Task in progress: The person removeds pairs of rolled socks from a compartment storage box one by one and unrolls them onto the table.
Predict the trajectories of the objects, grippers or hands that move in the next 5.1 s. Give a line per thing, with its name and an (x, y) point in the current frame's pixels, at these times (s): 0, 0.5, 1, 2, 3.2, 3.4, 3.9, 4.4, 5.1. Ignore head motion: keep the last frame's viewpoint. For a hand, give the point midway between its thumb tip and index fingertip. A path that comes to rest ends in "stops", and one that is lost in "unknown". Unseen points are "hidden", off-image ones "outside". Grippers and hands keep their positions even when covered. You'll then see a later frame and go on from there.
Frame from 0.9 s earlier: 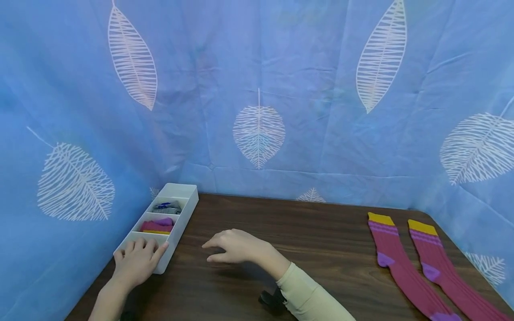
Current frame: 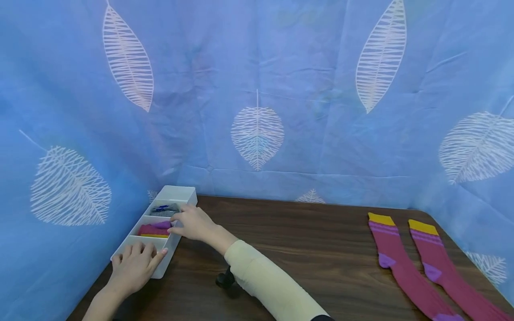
maroon sock with purple cuff and yellow toe: (153, 230) (153, 230) (152, 230) (153, 227) (156, 220) (160, 218) (170, 219) (184, 219) (219, 216)
maroon sock with purple cuff and yellow toe: (153, 230) (153, 230) (152, 230) (153, 227) (156, 220) (160, 218) (170, 219) (184, 219) (219, 216)
right hand: (175, 228) (166, 229) (168, 234) (168, 229) (173, 220) (178, 218) (190, 218) (206, 219) (236, 217)

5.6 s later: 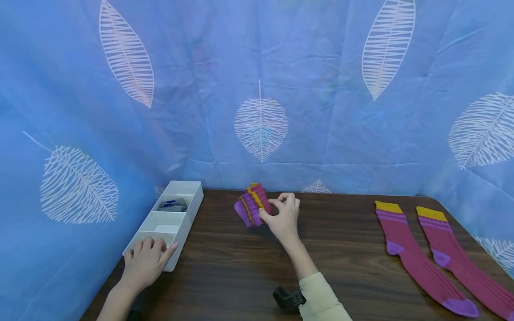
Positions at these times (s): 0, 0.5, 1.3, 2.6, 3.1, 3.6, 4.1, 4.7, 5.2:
maroon sock with purple cuff and yellow toe: (253, 205) (284, 196) (262, 216) (259, 233) (256, 234) (259, 233) (269, 234) (286, 240) (296, 243)
maroon sock with purple cuff and yellow toe: (253, 205) (284, 196) (262, 216) (259, 233) (256, 234) (259, 233) (269, 234) (284, 242) (294, 244)
left hand: (178, 250) (177, 251) (178, 251) (259, 238) (262, 245) (262, 241) (270, 240) (283, 241) (295, 241)
right hand: (268, 206) (298, 200) (274, 220) (273, 221) (267, 230) (271, 235) (282, 249) (294, 266) (302, 271)

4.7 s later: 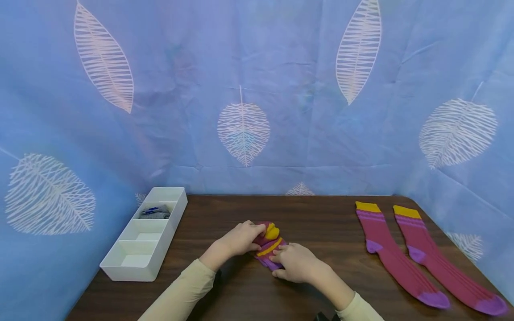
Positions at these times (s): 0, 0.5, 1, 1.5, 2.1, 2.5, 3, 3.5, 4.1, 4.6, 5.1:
maroon sock with purple cuff and yellow toe: (270, 243) (280, 245) (294, 248) (309, 250) (311, 244) (310, 242) (310, 240) (309, 238) (308, 235) (308, 235) (307, 231)
maroon sock with purple cuff and yellow toe: (268, 244) (278, 246) (292, 248) (307, 250) (307, 245) (305, 244) (305, 241) (303, 239) (302, 237) stops
left hand: (267, 244) (279, 244) (293, 245) (309, 244) (314, 231) (315, 225) (315, 221) (309, 214) (305, 208) (306, 212) (298, 213)
right hand: (278, 268) (286, 272) (298, 276) (311, 279) (315, 278) (315, 278) (315, 277) (315, 277) (316, 276) (317, 277) (329, 277)

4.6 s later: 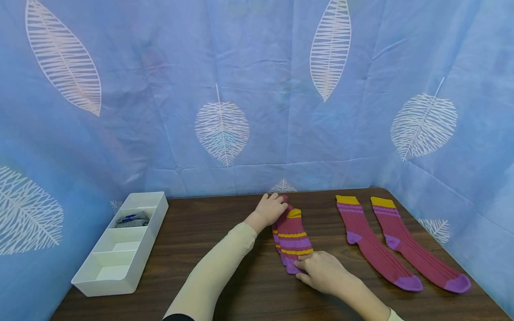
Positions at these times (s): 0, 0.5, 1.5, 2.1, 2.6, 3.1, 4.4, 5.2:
maroon sock with purple cuff and yellow toe: (292, 232) (290, 228) (283, 222) (280, 222) (280, 229) (288, 241) (301, 245) (304, 243)
maroon sock with purple cuff and yellow toe: (286, 235) (284, 233) (280, 228) (280, 230) (283, 238) (293, 247) (307, 250) (307, 251)
left hand: (289, 209) (281, 211) (261, 214) (254, 232) (258, 261) (276, 296) (297, 284) (304, 245)
right hand: (301, 272) (312, 272) (326, 248) (328, 234) (322, 222) (318, 218) (318, 221) (316, 264)

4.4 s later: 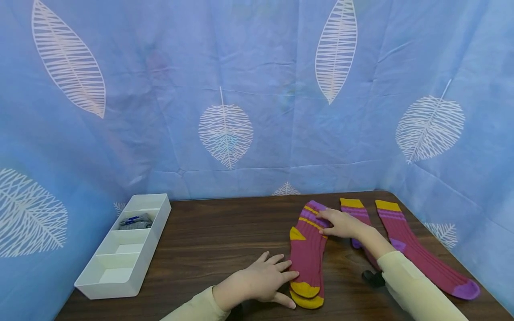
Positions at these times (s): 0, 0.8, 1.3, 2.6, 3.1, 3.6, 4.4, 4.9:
maroon sock with purple cuff and yellow toe: (307, 250) (309, 248) (310, 246) (337, 244) (338, 247) (336, 245) (334, 245) (327, 238)
maroon sock with purple cuff and yellow toe: (313, 256) (314, 255) (314, 255) (343, 251) (345, 253) (338, 251) stops
left hand: (304, 291) (310, 250) (317, 251) (341, 245) (342, 244) (326, 216) (328, 207) (321, 199)
right hand: (324, 225) (323, 270) (319, 296) (372, 288) (377, 294) (366, 290) (369, 288) (364, 281)

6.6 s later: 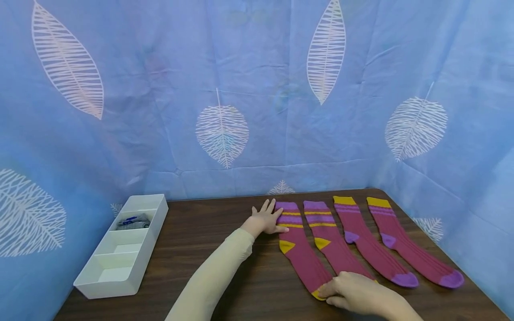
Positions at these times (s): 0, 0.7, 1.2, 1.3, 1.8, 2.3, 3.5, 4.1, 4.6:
left hand: (292, 219) (282, 219) (262, 222) (256, 224) (218, 237) (169, 250) (140, 270) stops
right hand: (327, 302) (315, 278) (303, 262) (299, 260) (275, 251) (234, 254) (167, 257) (155, 252) (153, 232)

